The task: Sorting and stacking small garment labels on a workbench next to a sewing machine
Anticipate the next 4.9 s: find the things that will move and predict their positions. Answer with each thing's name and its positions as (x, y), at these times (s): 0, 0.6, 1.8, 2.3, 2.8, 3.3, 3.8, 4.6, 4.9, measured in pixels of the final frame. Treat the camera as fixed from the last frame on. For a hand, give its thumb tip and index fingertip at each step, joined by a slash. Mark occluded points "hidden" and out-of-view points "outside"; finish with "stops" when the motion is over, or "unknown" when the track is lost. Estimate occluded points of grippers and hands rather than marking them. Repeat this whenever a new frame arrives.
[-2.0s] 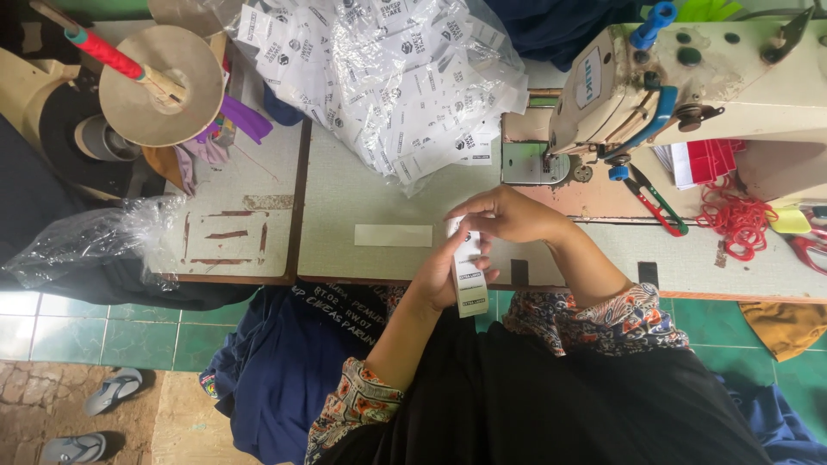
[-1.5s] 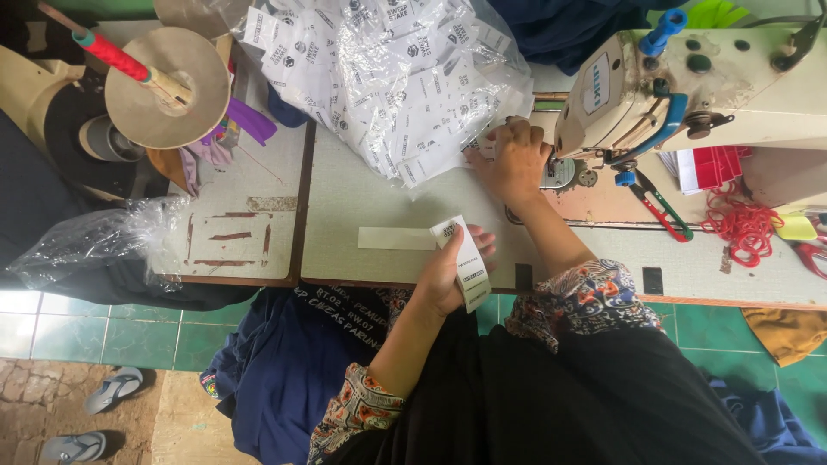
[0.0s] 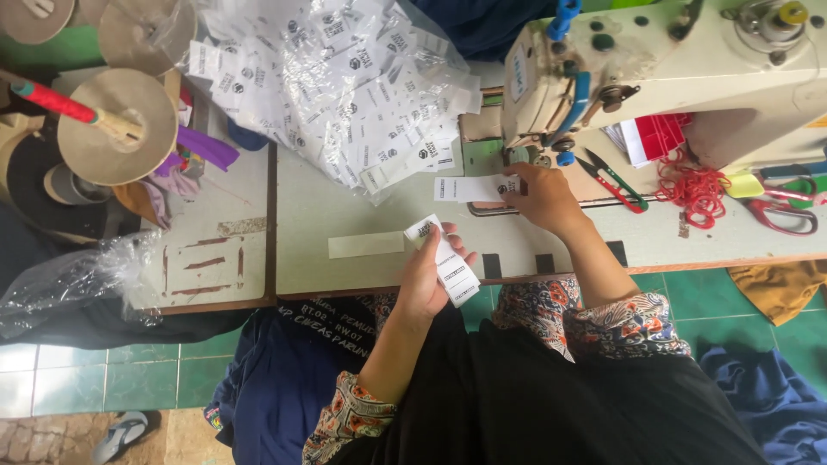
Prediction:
stack of white garment labels: (443, 260) (452, 262) (468, 277) (474, 283) (466, 272) (466, 270) (481, 289) (472, 286) (472, 286)
white printed garment label: (476, 189) (470, 199) (466, 272) (472, 281) hidden hidden hidden hidden hidden
white printed garment label: hidden (488, 187) (488, 187) (488, 187) (489, 189) (482, 195) (478, 283) (470, 278) (471, 281)
left hand: (433, 228)/(452, 230) (442, 227)/(460, 230) (476, 249)/(487, 248) (479, 252)/(491, 253) (464, 239)/(479, 249) (459, 235)/(476, 234) (460, 235)/(489, 252) (480, 255)/(494, 258) (483, 260)/(494, 259)
right hand: (509, 197)/(506, 175) (520, 205)/(518, 197) (462, 240)/(446, 223) (461, 242)/(436, 237) (502, 196)/(497, 189) (509, 190)/(506, 188) (479, 256)/(453, 243) (462, 253)/(447, 242) (463, 258)/(440, 245)

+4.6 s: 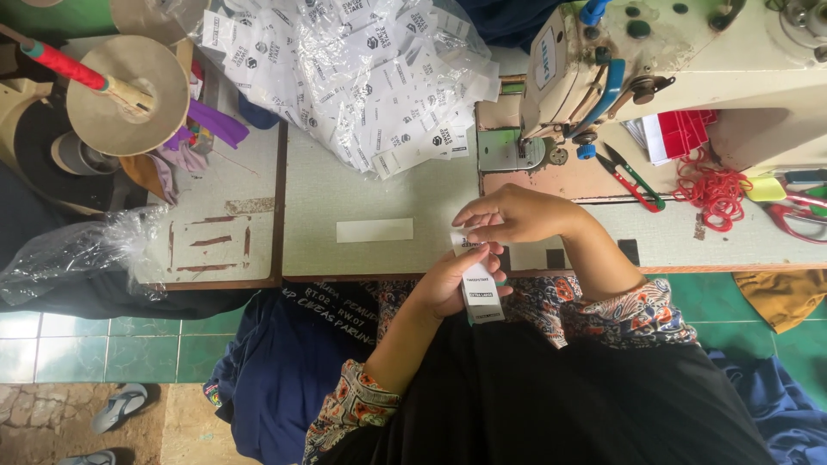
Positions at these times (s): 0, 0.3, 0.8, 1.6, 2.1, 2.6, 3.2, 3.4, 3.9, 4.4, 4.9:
stack of white garment labels: (478, 276) (478, 277) (469, 270) (456, 269) (463, 267) (469, 277) stops
white printed garment label: (411, 152) (411, 152) (411, 152) (425, 147) (509, 357) (468, 270) (473, 275) (474, 275) hidden hidden hidden
left hand: (487, 247)/(501, 250) (490, 252)/(501, 251) (478, 241)/(490, 248) (438, 218)/(462, 236) (429, 216)/(473, 236) (443, 220)/(486, 242) (486, 247)/(494, 247) (486, 245)/(494, 246) (479, 238)/(494, 245) stops
right hand: (470, 242)/(456, 231) (472, 248)/(449, 234) (460, 215)/(439, 209) (459, 137)/(463, 134) (548, 335)/(539, 345) (458, 228)/(453, 233) (468, 229)/(458, 228) (465, 227)/(460, 229) (460, 228)/(441, 217) (459, 230)/(439, 223) (457, 215)/(442, 217)

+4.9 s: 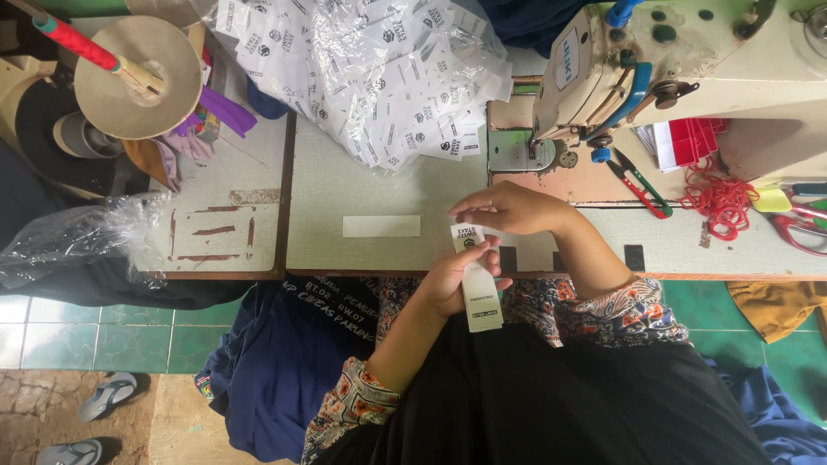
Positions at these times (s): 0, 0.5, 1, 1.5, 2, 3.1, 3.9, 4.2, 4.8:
stack of white garment labels: (477, 278) (477, 279) (462, 272) (459, 267) (462, 261) (456, 259) (449, 253) (456, 255) (474, 271)
white printed garment label: hidden hidden hidden hidden (482, 201) (468, 268) hidden hidden hidden
white printed garment label: hidden hidden hidden hidden (440, 147) (440, 147) (428, 144) (506, 249) (476, 264)
left hand: (487, 244)/(500, 244) (484, 239)/(499, 242) (460, 232)/(476, 233) (454, 230)/(467, 232) (439, 214)/(464, 223) (441, 221)/(457, 222) (438, 215)/(449, 219) (444, 214)/(459, 220) (446, 221)/(497, 238)
right hand: (468, 214)/(452, 216) (465, 226)/(460, 233) (452, 128)/(469, 119) (442, 137)/(439, 112) (472, 197)/(468, 187) (462, 247)/(449, 241) (465, 156)/(468, 142) (525, 261)/(499, 257) (485, 225)/(454, 201)

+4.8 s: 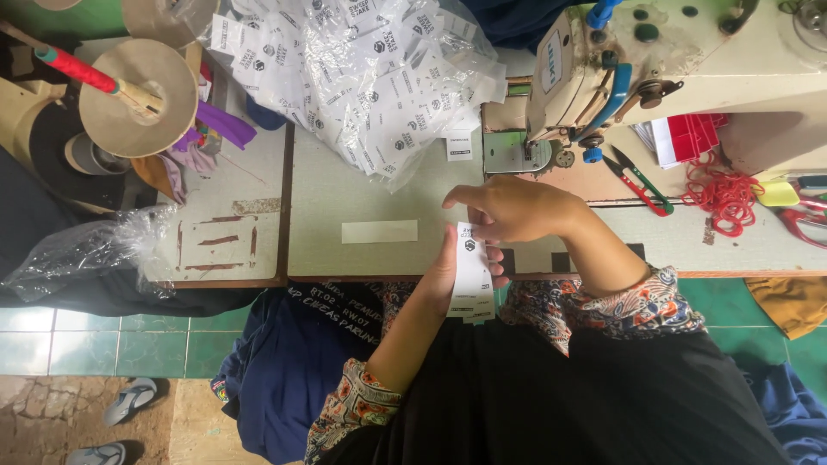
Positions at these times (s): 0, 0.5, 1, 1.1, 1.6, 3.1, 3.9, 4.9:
stack of white garment labels: (473, 275) (473, 277) (471, 269) (467, 269) (465, 265) (461, 267) (450, 265) (444, 270)
white printed garment label: (459, 139) (459, 139) (458, 142) (466, 145) (489, 192) (457, 262) hidden hidden
left hand: (445, 225)/(497, 241) (484, 242)/(497, 243) (473, 237)/(484, 234) (466, 232)/(477, 232) (460, 225)/(469, 228) (422, 216)/(470, 217) (417, 220)/(453, 225) (404, 228)/(439, 232)
right hand: (481, 230)/(450, 207) (464, 226)/(456, 229) (461, 167)/(464, 156) (463, 170)/(469, 169) (492, 184)/(518, 178) (450, 244)/(445, 237) (448, 120)/(452, 110) (435, 193)/(421, 179)

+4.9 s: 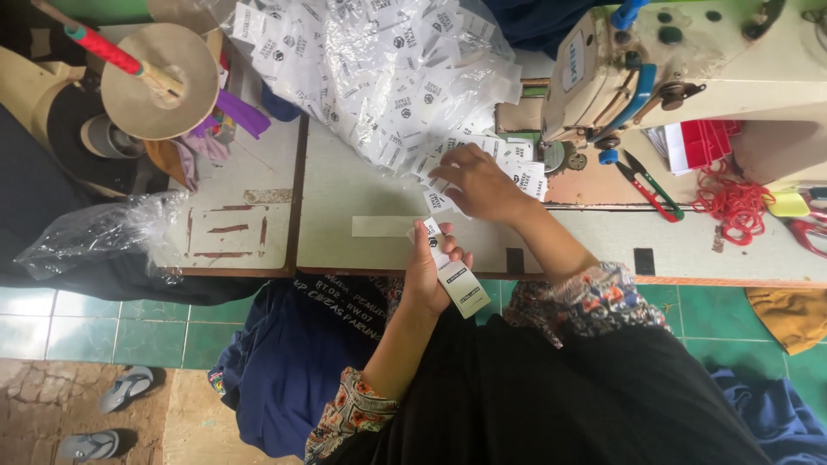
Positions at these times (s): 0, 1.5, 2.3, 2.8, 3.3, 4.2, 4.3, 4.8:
stack of white garment labels: (454, 269) (460, 258) (450, 259) (465, 267) (476, 279) stops
handful of loose white labels: (488, 168) (468, 170) stops
white printed garment label: (439, 191) (456, 252) (450, 259) hidden hidden hidden hidden hidden
white printed garment label: hidden hidden (514, 188) (529, 277) (474, 270) (476, 275) (475, 274) hidden
white printed garment label: hidden hidden hidden hidden hidden (510, 184) (506, 185) (500, 294)
left hand: (415, 224)/(450, 231) (419, 220)/(453, 215) (432, 221)/(447, 224) (431, 218)/(468, 227) (437, 225)/(488, 239) (474, 232)/(486, 238) stops
right hand: (448, 191)/(434, 177) (469, 259)/(469, 242) (505, 201)/(512, 190) (559, 268)/(544, 267) (460, 232)/(454, 232) (502, 194)/(511, 180) (499, 194)/(510, 181) (522, 254)/(507, 266)

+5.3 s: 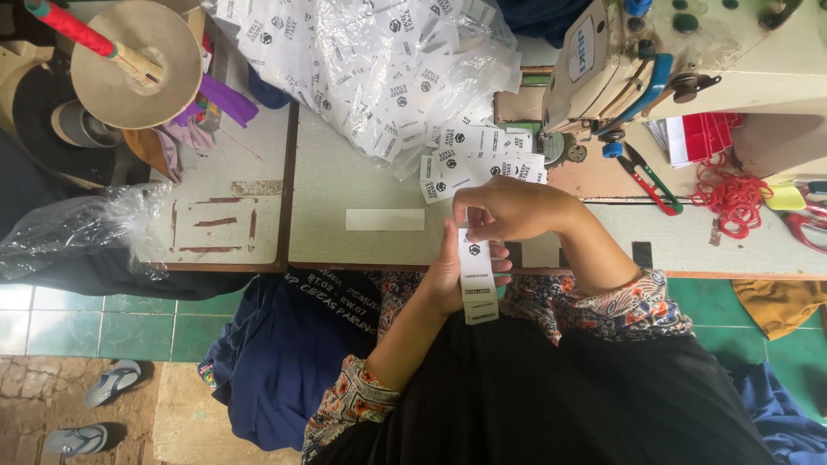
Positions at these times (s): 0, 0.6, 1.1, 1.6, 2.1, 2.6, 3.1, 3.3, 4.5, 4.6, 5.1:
stack of white garment labels: (477, 276) (461, 262) (456, 258) (460, 258) (458, 260) (462, 266) (461, 265) (460, 265) (484, 277) (487, 288) (491, 305)
white printed garment label: hidden (464, 188) (453, 185) (451, 236) (458, 259) hidden hidden hidden hidden hidden hidden
white printed garment label: hidden hidden hidden hidden hidden (475, 132) (464, 136) (457, 142) (482, 267) (485, 276) (489, 293)
left hand: (444, 215)/(499, 239) (444, 220)/(462, 229) (436, 218)/(454, 225) (412, 213)/(459, 209) (449, 224)/(460, 225) (450, 226)/(460, 227) (444, 220)/(459, 227) (439, 220)/(458, 226) (494, 238)/(496, 243) (499, 252)/(501, 255) (509, 270)/(509, 269)
right hand: (476, 236)/(459, 227) (463, 186)/(482, 180) (465, 183)/(471, 182) (465, 252)/(457, 210) (484, 212)/(486, 195) (473, 145)/(476, 119) (469, 147)/(466, 135) (471, 150)/(469, 136) (489, 208)/(476, 202) (483, 221)/(470, 220) (488, 250)/(468, 251)

